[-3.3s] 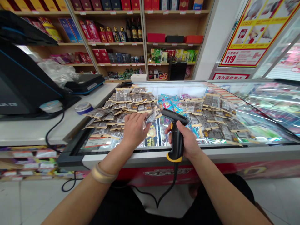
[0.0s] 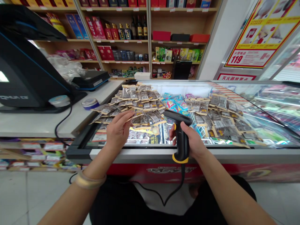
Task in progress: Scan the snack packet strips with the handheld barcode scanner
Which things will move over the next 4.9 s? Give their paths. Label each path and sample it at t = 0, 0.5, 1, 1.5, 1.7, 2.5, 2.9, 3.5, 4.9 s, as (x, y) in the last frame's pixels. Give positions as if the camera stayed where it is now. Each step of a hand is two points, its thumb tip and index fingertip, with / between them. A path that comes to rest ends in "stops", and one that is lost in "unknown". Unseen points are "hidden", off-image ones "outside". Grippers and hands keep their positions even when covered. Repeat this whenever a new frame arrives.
black and yellow barcode scanner: (180, 133) (178, 137) (176, 137) (222, 131) (255, 125) (242, 112) (230, 112) (183, 131) (176, 139)
clear snack packet with tan edges: (134, 116) (148, 118) (148, 120) (170, 114) (206, 108) (206, 106) hidden hidden hidden
clear snack packet with tan edges: hidden hidden hidden hidden hidden hidden hidden (139, 119) (143, 113)
left hand: (131, 120)/(136, 115) (144, 130)/(147, 130) (146, 132)/(149, 131) (167, 123)/(169, 115) (204, 119)/(204, 107) (215, 126)/(210, 104) (171, 118)/(170, 105) (145, 127)/(144, 117) (140, 126)/(147, 116)
right hand: (181, 122)/(174, 131) (178, 131)/(170, 138) (177, 132)/(169, 138) (228, 127)/(211, 129) (268, 116)/(242, 121) (250, 99)/(235, 105) (239, 98)/(222, 108) (183, 120)/(174, 128) (172, 135)/(169, 146)

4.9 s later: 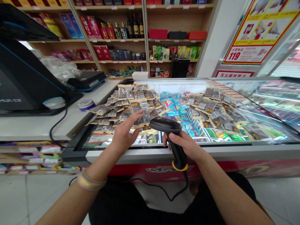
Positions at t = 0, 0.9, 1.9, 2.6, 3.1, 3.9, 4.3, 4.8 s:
black and yellow barcode scanner: (173, 138) (271, 124) (202, 125) (183, 133) (182, 136) (172, 138) (212, 127) (251, 113)
clear snack packet with tan edges: (140, 113) (225, 103) hidden hidden hidden hidden hidden hidden
clear snack packet with tan edges: hidden hidden hidden (137, 120) (137, 120) (142, 123) (161, 109) (220, 107)
left hand: (137, 127)/(144, 116) (217, 115)/(228, 108) (150, 119)/(147, 109) (143, 125)/(134, 107) (141, 121)/(138, 115) (145, 128)/(143, 117) (165, 115)/(156, 94) (221, 109)/(218, 98)
right hand: (169, 135)/(167, 145) (287, 115)/(258, 120) (208, 116)/(194, 122) (184, 123)/(175, 131) (182, 129)/(174, 137) (170, 139)/(165, 144) (219, 122)/(202, 125) (269, 99)/(248, 108)

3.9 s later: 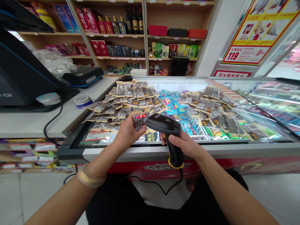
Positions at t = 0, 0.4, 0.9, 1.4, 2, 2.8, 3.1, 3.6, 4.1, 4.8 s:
black and yellow barcode scanner: (171, 136) (210, 126) (247, 112) (250, 110) (184, 126) (180, 134) (179, 135) (202, 127) (257, 108) (231, 107)
clear snack packet with tan edges: (140, 121) (159, 107) (218, 106) hidden hidden hidden hidden hidden hidden hidden
clear snack packet with tan edges: (154, 118) (154, 118) (154, 118) (154, 118) (154, 118) (152, 115) (151, 115) (163, 107) (213, 92) hidden
left hand: (143, 126)/(141, 115) (164, 113)/(154, 92) (218, 108)/(216, 97) (179, 104)/(177, 98) (157, 123)/(145, 116) (151, 118)/(149, 114) (152, 118)/(149, 114) (162, 105)/(157, 100) (214, 94)/(210, 88) (165, 102)/(167, 98)
right hand: (168, 137)/(163, 142) (217, 121)/(200, 124) (264, 99)/(244, 107) (268, 96)/(243, 105) (187, 116)/(176, 124) (182, 128)/(172, 136) (182, 129)/(173, 136) (210, 119)/(192, 126) (273, 95)/(249, 104) (244, 95)/(221, 104)

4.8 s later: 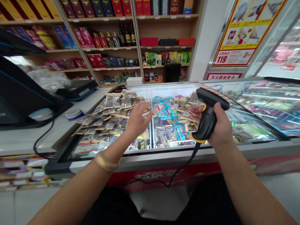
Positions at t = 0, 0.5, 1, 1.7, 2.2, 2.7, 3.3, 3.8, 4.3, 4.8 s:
black and yellow barcode scanner: (208, 113) (143, 140) (146, 141) (160, 146) (158, 147) (182, 135) (223, 113) (207, 112) (146, 142) (147, 143)
clear snack packet with tan edges: (86, 119) (86, 119) (84, 124) (135, 117) (130, 120) (155, 108) (198, 107) hidden hidden hidden
clear snack packet with tan edges: hidden hidden hidden hidden hidden hidden hidden hidden (86, 124) (100, 126)
left hand: (150, 112)/(152, 107) (85, 119)/(70, 115) (79, 124)/(75, 122) (131, 129)/(128, 122) (132, 130)/(126, 123) (153, 117)/(149, 109) (192, 108)/(196, 104) (143, 110)/(146, 106) (80, 130)/(82, 120) unknown
right hand: (217, 102)/(200, 111) (142, 130)/(138, 139) (143, 132)/(140, 141) (159, 139)/(153, 147) (155, 142)/(152, 151) (184, 127)/(173, 133) (230, 102)/(219, 108) (215, 99)/(200, 108) (143, 133)/(141, 140) (143, 135)/(141, 142)

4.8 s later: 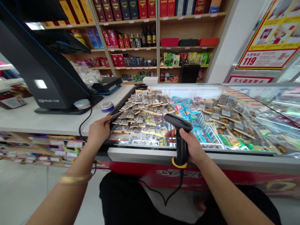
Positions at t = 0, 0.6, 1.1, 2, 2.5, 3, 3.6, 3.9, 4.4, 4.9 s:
black and yellow barcode scanner: (181, 137) (186, 135) (189, 139) (182, 141) (261, 114) (264, 112) (194, 129) (178, 136) (180, 136) (175, 141)
clear snack packet with tan edges: (131, 117) (154, 122) (157, 121) (150, 118) (208, 96) (227, 102) hidden hidden hidden hidden
clear snack packet with tan edges: hidden hidden hidden hidden hidden hidden hidden (123, 118) (128, 125) (145, 115)
right hand: (180, 129)/(173, 136) (188, 127)/(179, 134) (190, 131)/(180, 139) (180, 137)/(176, 145) (274, 101)/(249, 110) (278, 97)/(257, 107) (196, 118)/(186, 126) (177, 126)/(170, 135) (180, 126)/(173, 134) (171, 135)/(166, 142)

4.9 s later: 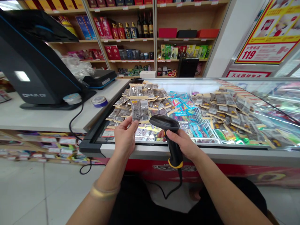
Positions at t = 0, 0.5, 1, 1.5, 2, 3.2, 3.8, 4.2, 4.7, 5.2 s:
black and yellow barcode scanner: (171, 137) (170, 138) (233, 121) (273, 123) (238, 118) (173, 134) (174, 134) (173, 134) (169, 137) (173, 133)
clear snack packet with tan edges: (140, 110) (141, 110) (189, 98) (207, 98) hidden hidden hidden hidden hidden hidden
clear snack packet with tan edges: hidden hidden hidden hidden hidden (121, 114) (131, 112) (144, 111) (143, 112) (147, 111)
left hand: (140, 121)/(135, 117) (141, 122)/(135, 117) (186, 106)/(179, 96) (204, 104)/(201, 98) (173, 105)/(173, 99) (125, 116)/(125, 119) (124, 116)/(124, 121) (141, 114)/(137, 110) (139, 115)/(138, 110) (147, 115)/(140, 107)
right hand: (166, 131)/(161, 138) (164, 133)/(161, 140) (243, 111)/(223, 118) (291, 111)/(262, 118) (248, 108)/(227, 116) (170, 127)/(164, 135) (171, 126)/(165, 134) (170, 128)/(164, 136) (163, 135)/(162, 140) (171, 129)/(166, 136)

